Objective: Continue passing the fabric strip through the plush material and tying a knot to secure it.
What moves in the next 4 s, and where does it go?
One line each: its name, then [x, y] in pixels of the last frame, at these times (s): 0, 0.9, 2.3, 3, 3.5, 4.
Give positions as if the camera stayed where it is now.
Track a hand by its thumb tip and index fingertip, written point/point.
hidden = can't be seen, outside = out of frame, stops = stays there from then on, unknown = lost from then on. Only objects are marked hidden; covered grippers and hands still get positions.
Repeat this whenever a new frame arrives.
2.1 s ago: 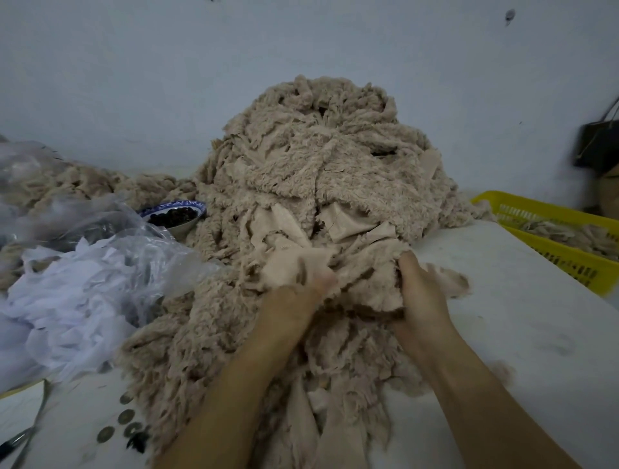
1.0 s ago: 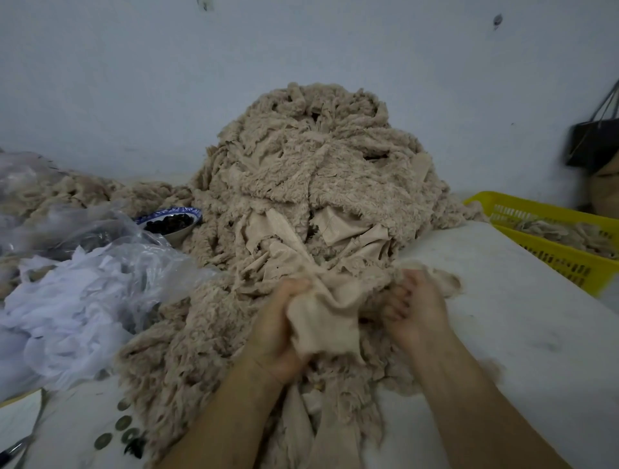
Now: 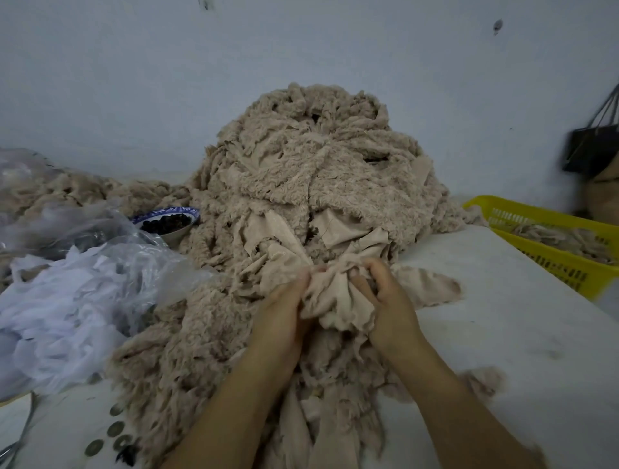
beige plush fabric piece: [339, 293] [476, 248] stops
beige plush fabric piece: hidden [329, 297] [324, 280] [396, 228] [556, 275] hidden
left hand: [308, 268]/[330, 271] [336, 304]/[331, 307] [286, 262]/[305, 268] [277, 255]/[302, 265] [316, 278]/[319, 298] [361, 316]/[330, 328]
right hand: [347, 268]/[340, 270] [332, 290]/[332, 293] [380, 276]/[369, 265] [412, 232]/[383, 232] [335, 297]/[329, 268] [401, 257]/[372, 268]

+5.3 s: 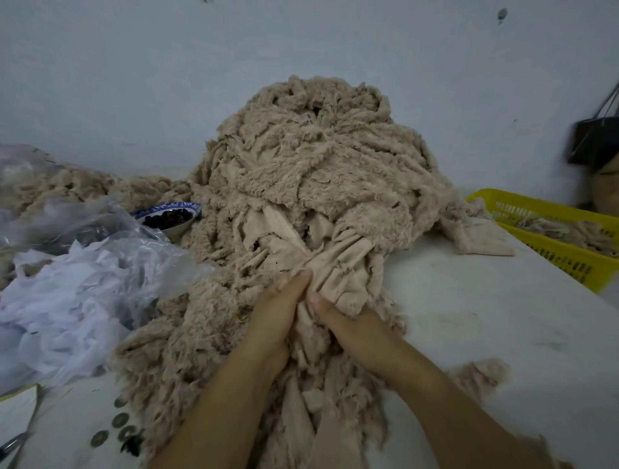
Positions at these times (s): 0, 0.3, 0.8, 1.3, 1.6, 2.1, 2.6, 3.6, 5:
beige plush fabric panel: [331, 285] [317, 294] [315, 298] [326, 306] [307, 276] [522, 188] [530, 283] stops
fluffy beige plush scrap: hidden hidden hidden hidden hidden hidden [326, 288] [321, 270] [340, 273]
left hand: [312, 270]/[324, 274] [292, 263]/[307, 258] [311, 260]/[330, 268] [332, 279]/[344, 287] [278, 253]/[309, 251] [298, 265]/[319, 265] [322, 275]/[326, 284] [256, 269]/[245, 246] [314, 260]/[329, 254]
right hand: [315, 290]/[306, 269] [339, 262]/[314, 269] [372, 248]/[341, 278] [390, 252]/[359, 266] [277, 312]/[278, 273] [397, 233]/[372, 232] [323, 290]/[317, 288] [418, 243]/[410, 239] [364, 246]/[351, 242]

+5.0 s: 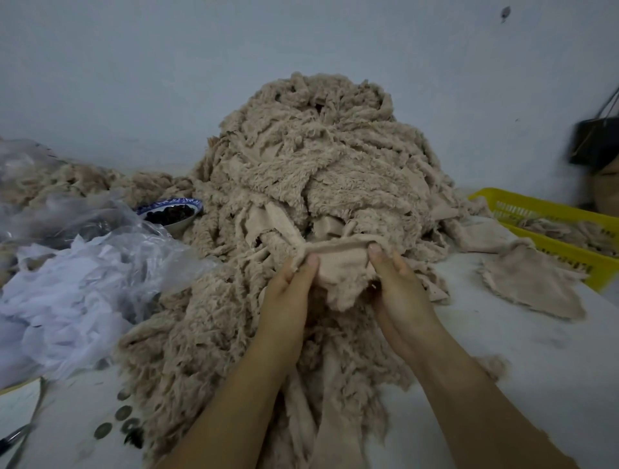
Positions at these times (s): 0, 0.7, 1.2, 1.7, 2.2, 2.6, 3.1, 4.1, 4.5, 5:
fluffy beige plush scrap: [343, 269] [386, 259] [371, 269] [368, 263] [449, 236] stops
left hand: [317, 256]/[332, 250] [337, 273]/[307, 302] [307, 253]/[302, 279] [311, 257]/[316, 271] [306, 257]/[316, 265] [296, 282]/[308, 271] [316, 287]/[318, 284] [283, 248]/[306, 257] [310, 260]/[318, 274] [340, 280]/[336, 295]
right hand: [367, 243]/[354, 238] [419, 237]/[397, 227] [358, 252]/[347, 254] [380, 252]/[356, 255] [317, 281]/[314, 265] [398, 240]/[392, 238] [427, 243]/[409, 235] [370, 250]/[358, 264] [356, 256]/[341, 258] [403, 247]/[383, 242]

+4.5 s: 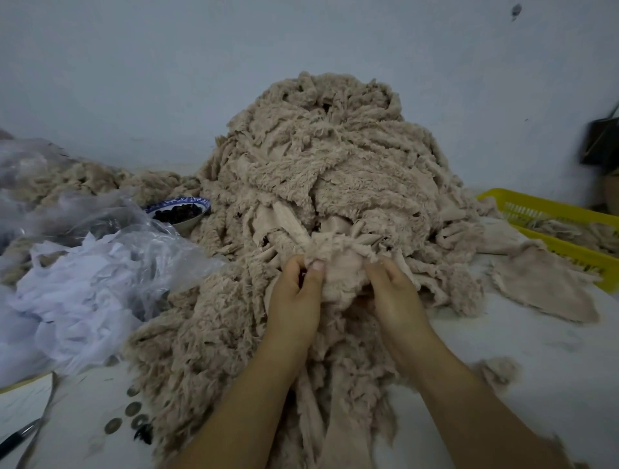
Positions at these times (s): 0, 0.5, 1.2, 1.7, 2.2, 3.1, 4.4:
beige plush fabric panel: hidden [374, 261] [345, 275] [356, 268] [354, 267] [373, 279] [325, 275]
left hand: [318, 259]/[325, 274] [348, 280]/[343, 296] [316, 267]/[308, 272] [326, 283]/[321, 285] [357, 277]/[365, 272] [400, 322]/[393, 300] [251, 253]/[260, 243]
right hand: [364, 256]/[348, 258] [411, 247]/[391, 242] [415, 250]/[421, 241] [395, 232]/[387, 268] [374, 245]/[366, 272] [388, 239]/[377, 251] [383, 261]/[372, 261]

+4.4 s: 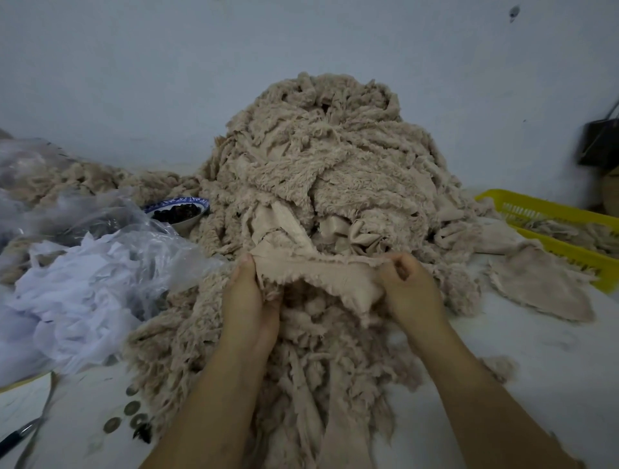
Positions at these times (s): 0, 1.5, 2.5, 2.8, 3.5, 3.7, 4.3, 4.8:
beige plush fabric panel: [324, 275] [587, 346] stops
long beige plush fabric strip: [334, 396] [331, 395] [329, 391] [341, 401] [289, 391] [288, 376] [309, 390] [291, 392]
left hand: [250, 252]/[259, 243] [319, 269]/[319, 294] [268, 272]/[276, 264] [375, 298]/[366, 325] [271, 240]/[273, 297] [291, 245]/[286, 267] [342, 270]/[356, 299] [280, 270]/[296, 265]
right hand: [382, 260]/[370, 261] [314, 298]/[313, 292] [346, 276]/[348, 281] [369, 257]/[370, 249] [416, 251]/[381, 257] [432, 244]/[378, 253] [355, 251]/[350, 290] [381, 259]/[373, 292]

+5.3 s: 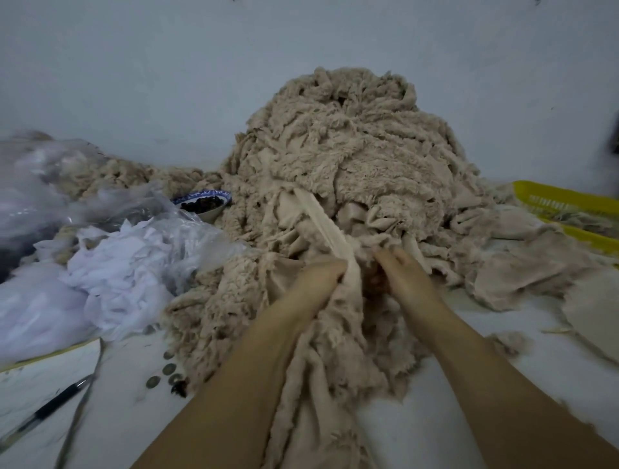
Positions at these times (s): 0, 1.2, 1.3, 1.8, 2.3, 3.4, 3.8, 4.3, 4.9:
long beige plush fabric strip: [324, 377] [332, 379] [338, 379] stops
beige plush fabric piece: hidden [322, 236] [362, 246] [356, 279] [356, 272] [328, 250] [338, 250] [320, 263] [341, 268]
left hand: [342, 269]/[352, 276] [287, 184]/[286, 187] [340, 187]/[342, 195] [328, 239]/[356, 243] [281, 229]/[294, 232] [296, 231]/[321, 231] [299, 237]/[317, 238] [320, 284]/[321, 279] [318, 232]/[328, 240]
right hand: [367, 241]/[360, 256] [337, 284]/[355, 314] [371, 255]/[352, 275] [365, 232]/[349, 239] [370, 238]/[354, 237] [342, 245]/[333, 250] [394, 232]/[382, 234] [384, 223]/[356, 233] [357, 230]/[333, 245]

